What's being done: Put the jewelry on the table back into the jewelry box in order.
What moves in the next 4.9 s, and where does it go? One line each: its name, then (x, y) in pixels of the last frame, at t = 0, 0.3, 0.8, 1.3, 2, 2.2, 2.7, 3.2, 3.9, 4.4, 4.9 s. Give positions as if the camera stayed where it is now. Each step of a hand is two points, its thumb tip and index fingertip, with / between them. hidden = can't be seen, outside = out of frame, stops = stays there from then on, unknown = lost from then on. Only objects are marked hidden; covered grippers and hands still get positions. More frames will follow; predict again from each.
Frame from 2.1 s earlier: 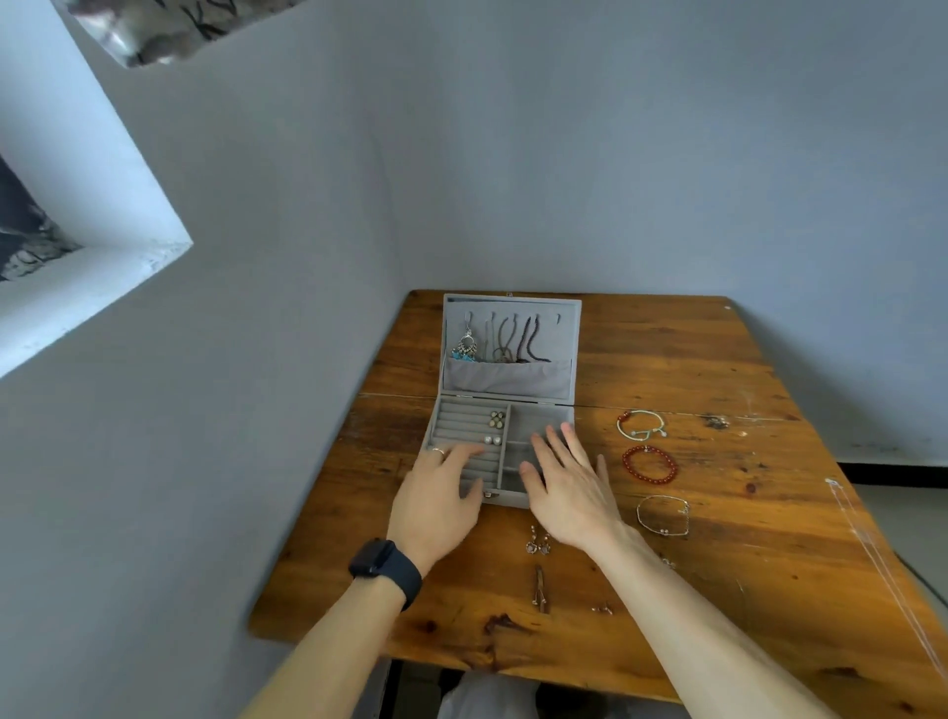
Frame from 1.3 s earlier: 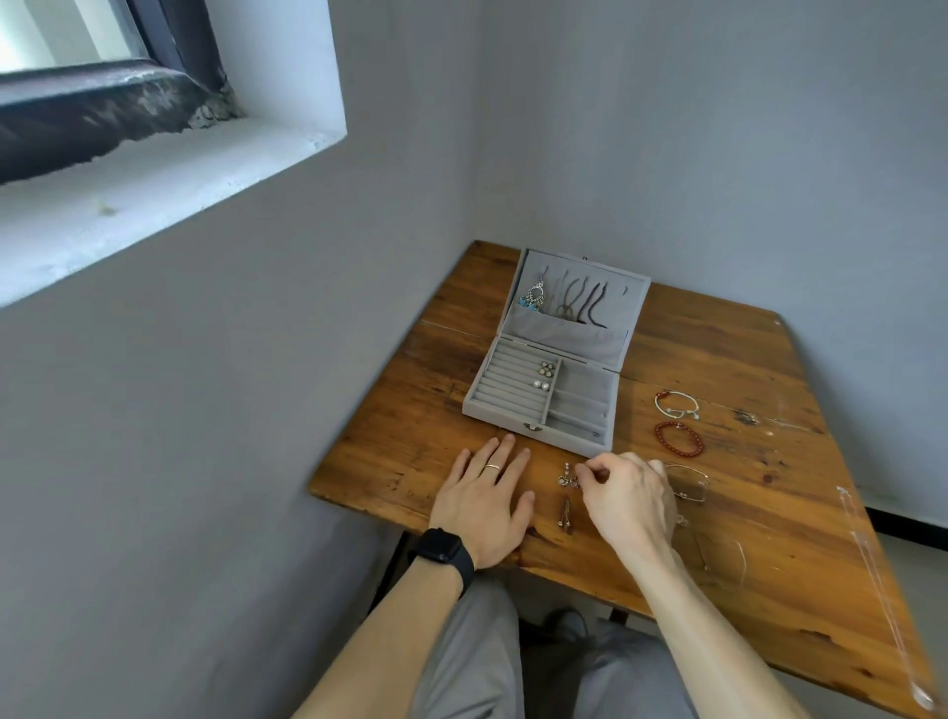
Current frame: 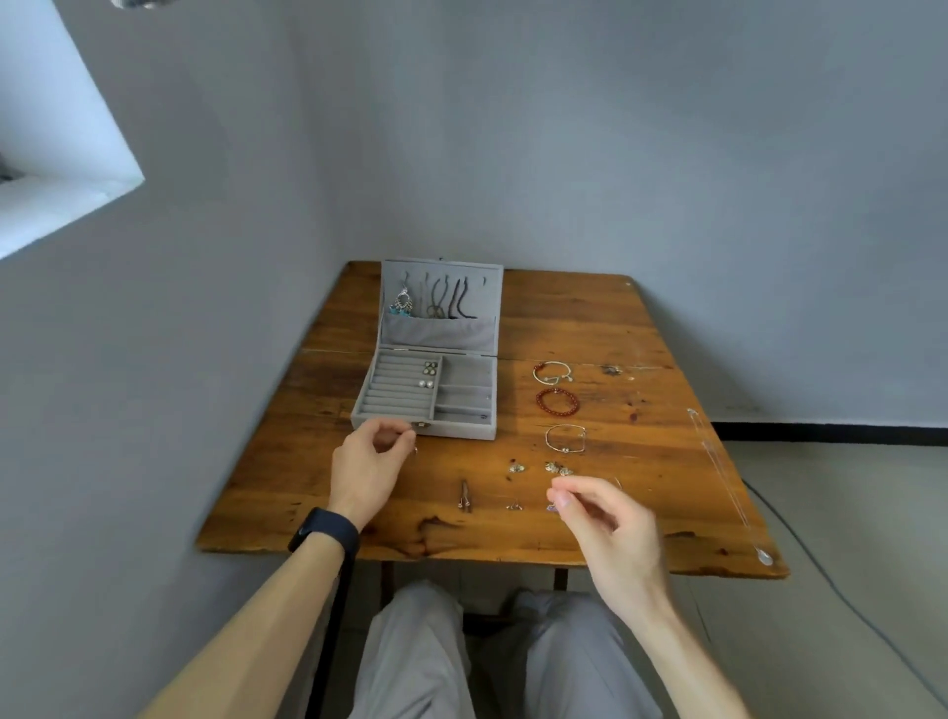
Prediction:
silver drop earring: (552, 506) (457, 436) (391, 385) (397, 372) stops
silver drop earring: (415, 446) (356, 437) (325, 432) (327, 433) (330, 434) (330, 435) (332, 417) (380, 378) hidden hidden hidden
left hand: (412, 432)/(412, 428) (350, 423)/(352, 419) (314, 418)/(320, 412) (317, 419)/(323, 412) (318, 421)/(324, 413) (319, 421)/(324, 413) (324, 403)/(324, 399) (380, 362)/(382, 362) (390, 354)/(376, 358) stops
right hand: (558, 499)/(553, 483) (464, 428)/(457, 417) (391, 374)/(387, 371) (393, 355)/(392, 358) (389, 352)/(390, 356) (387, 351)/(389, 353) (459, 385)/(469, 374) (453, 396)/(467, 385) stops

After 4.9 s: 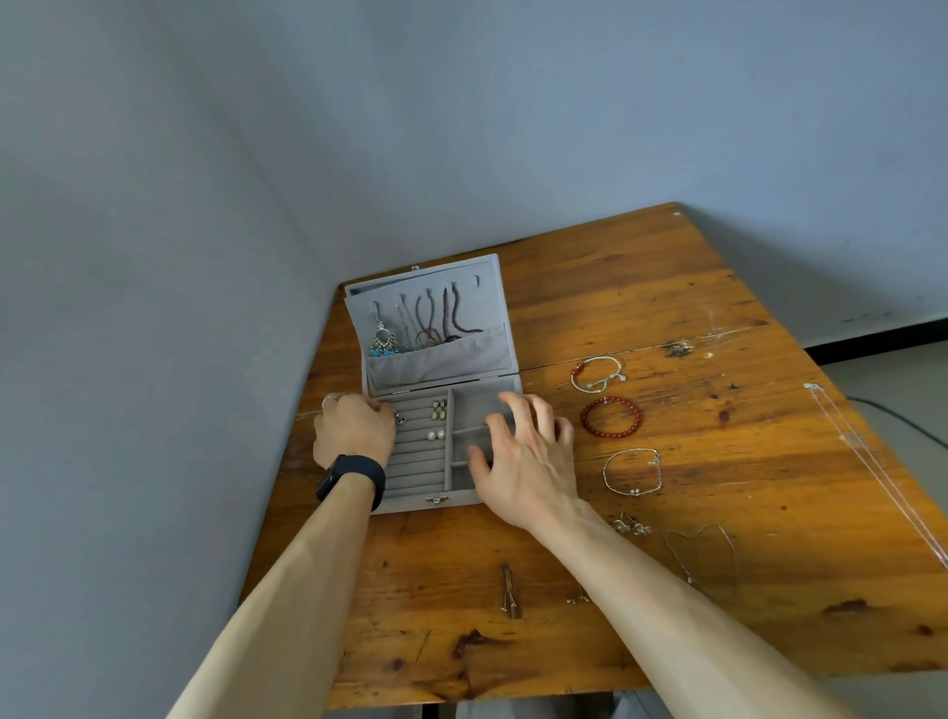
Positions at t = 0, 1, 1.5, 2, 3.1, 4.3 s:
tiny silver stud earring: (584, 597) (584, 597) (584, 597) (584, 597) (587, 604) (679, 628)
tiny silver stud earring: (570, 600) (570, 600) (570, 600) (570, 600) (570, 600) (460, 541)
left hand: (381, 404)/(377, 410) (402, 437)/(398, 420) (397, 441)/(388, 426) (407, 480)/(410, 449) (477, 591)/(468, 532) (460, 555)/(461, 553)
right hand: (474, 447)/(491, 428) (475, 445)/(481, 418) (475, 445)/(482, 419) (492, 446)/(494, 409) (598, 609)/(597, 611) (690, 639)/(685, 639)

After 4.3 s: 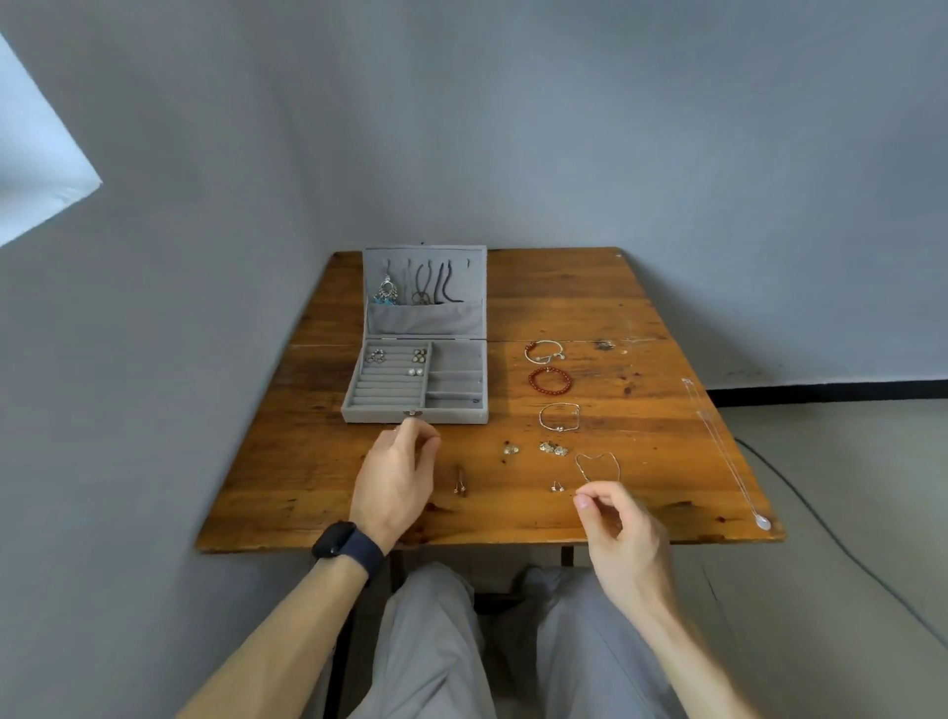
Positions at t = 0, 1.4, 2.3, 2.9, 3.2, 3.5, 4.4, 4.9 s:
tiny silver stud earring: (576, 495) hidden hidden hidden hidden hidden (414, 395) (414, 395)
tiny silver stud earring: (432, 433) hidden hidden (401, 395) stops
flower-shaped earring: (560, 449) (560, 449) (560, 449) (560, 449) (560, 449) (560, 449) (559, 448) (609, 483)
left hand: (433, 439)/(433, 439) (350, 444)/(356, 436) (406, 385)/(406, 388) (397, 388)/(404, 386) (389, 401)/(409, 385) (388, 403)/(407, 385) (423, 473)/(413, 435) (470, 437)/(459, 415)
right hand: (582, 502)/(579, 500) (419, 387)/(411, 372) (446, 402)/(455, 383) (448, 404)/(454, 384) (449, 403)/(455, 384) (459, 401)/(456, 378) (562, 453)/(566, 443) (609, 493)/(608, 481)

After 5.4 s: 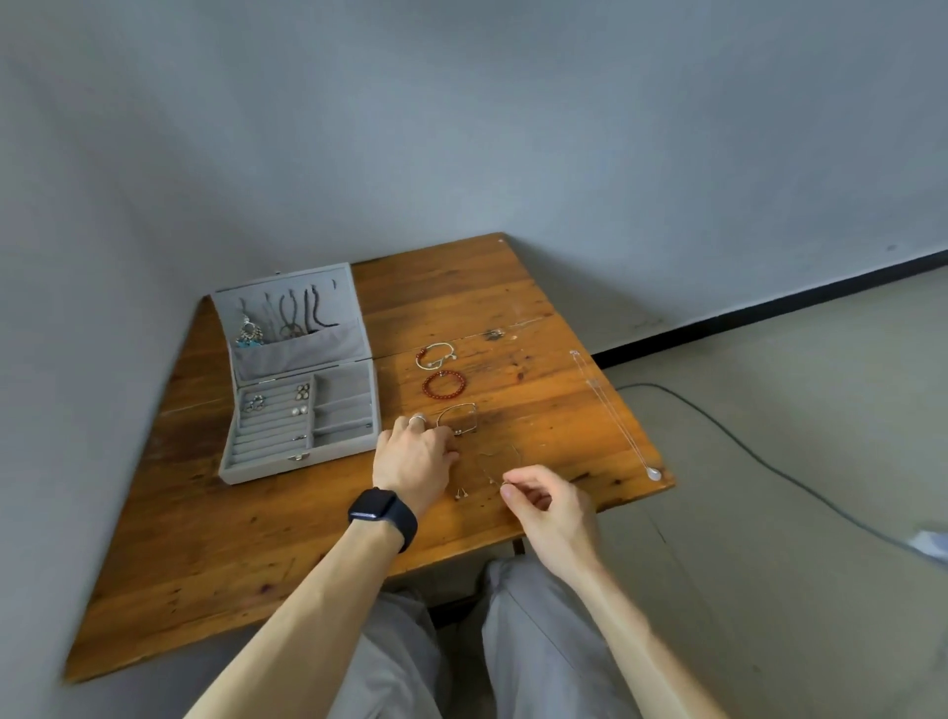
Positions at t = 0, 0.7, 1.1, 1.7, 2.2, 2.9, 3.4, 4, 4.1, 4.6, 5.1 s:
flower-shaped earring: (502, 479) (391, 436) (275, 415) stops
flower-shaped earring: (372, 458) (252, 464) (209, 487) (195, 482) (195, 482) (231, 425) (270, 417) stops
left hand: (453, 444)/(450, 434) (244, 470)/(255, 453) (204, 487)/(205, 482) (187, 490)/(194, 476) (187, 487)/(196, 476) (226, 413)/(234, 411) (265, 403)/(266, 408) (256, 404)/(264, 399) (259, 411)/(269, 401) (260, 414)/(264, 402) (302, 488)/(307, 459)
right hand: (505, 490)/(502, 481) (397, 437)/(380, 426) (273, 409)/(271, 410) (268, 412)/(269, 413) (273, 404)/(272, 402) (328, 415)/(337, 391) (328, 415)/(336, 390) (329, 417)/(337, 391) (329, 417)/(337, 391) (329, 416)/(336, 389) (389, 410)/(388, 384)

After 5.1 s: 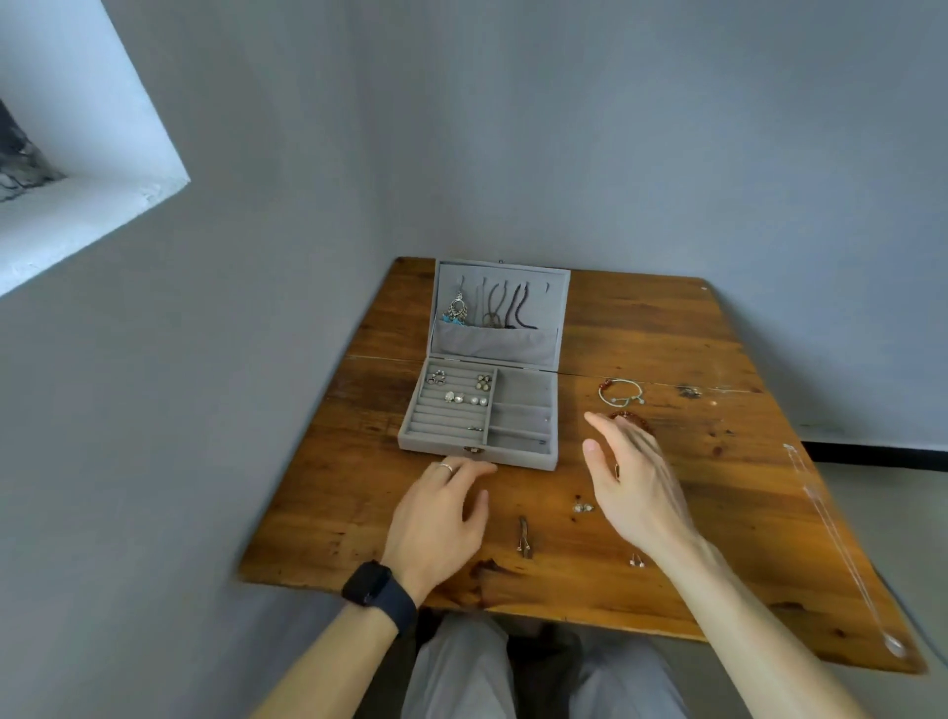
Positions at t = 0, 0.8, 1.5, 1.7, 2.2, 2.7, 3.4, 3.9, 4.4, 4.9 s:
round crystal stud earring: (588, 507) (651, 518) (694, 578) (687, 572) (526, 464) (444, 387) (424, 394) stops
round crystal stud earring: (578, 507) (578, 507) (582, 508) (542, 484) (364, 459) (362, 457) (363, 458) (362, 462) (424, 393) (440, 397)
left hand: (483, 488)/(493, 459) (491, 516)/(495, 474) (583, 504)/(579, 497) (538, 485)/(539, 478) (355, 462)/(364, 450) (349, 463)/(360, 447) (352, 462)/(363, 448) (357, 464)/(364, 456) (419, 392)/(427, 391) (440, 391)/(441, 391)
right hand: (590, 443)/(589, 412) (650, 532)/(648, 524) (696, 588)/(702, 592) (688, 582)/(696, 585) (530, 473)/(523, 464) (439, 385)/(435, 386) (416, 389)/(418, 387) (442, 391)/(447, 381) (499, 419)/(513, 390) (499, 423)/(513, 391)

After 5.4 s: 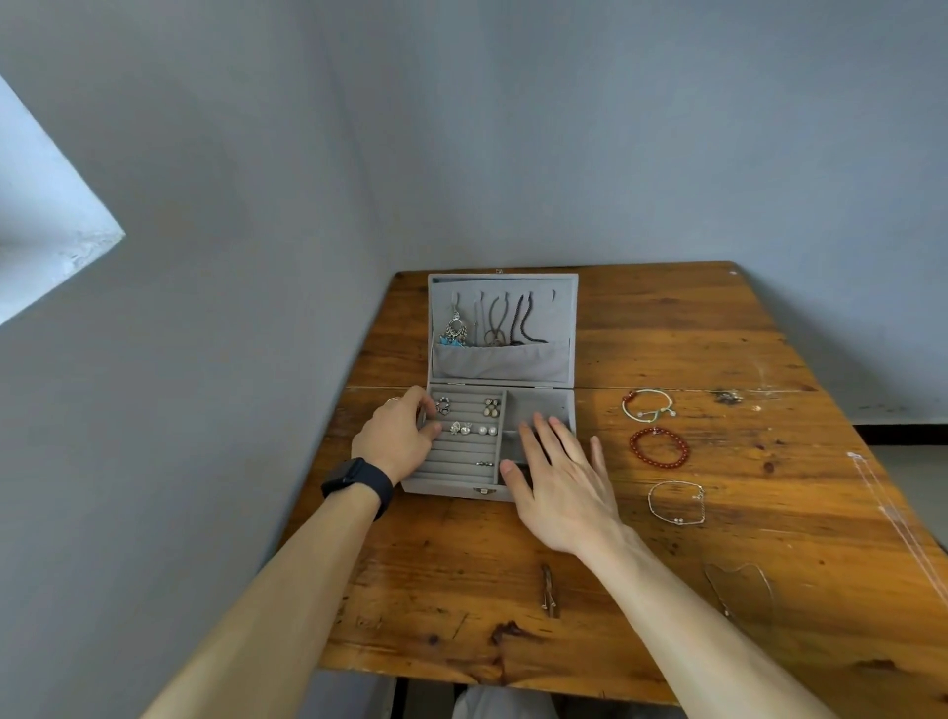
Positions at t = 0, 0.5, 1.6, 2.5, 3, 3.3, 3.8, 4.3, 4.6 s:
small bead stud earring: (554, 606) (554, 606) (554, 606) (554, 602) (709, 652) (708, 652) (710, 662) (538, 511) (467, 451)
small bead stud earring: (544, 606) (544, 606) (544, 606) (544, 606) (544, 606) (544, 606) (519, 580) (399, 521) (397, 520)
left hand: (438, 417)/(435, 414) (421, 426)/(431, 412) (418, 438)/(427, 416) (485, 603)/(466, 539) (488, 602)/(468, 538) (525, 613)/(523, 581) (514, 581)/(514, 571) (393, 522)/(401, 527) (388, 521)/(398, 528)
right hand: (508, 456)/(525, 414) (508, 456)/(525, 415) (510, 457)/(523, 419) (559, 615)/(556, 601) (713, 668)/(707, 662) (715, 671)/(709, 660) (716, 676)/(713, 679) (547, 521)/(538, 515) (469, 454)/(470, 450)

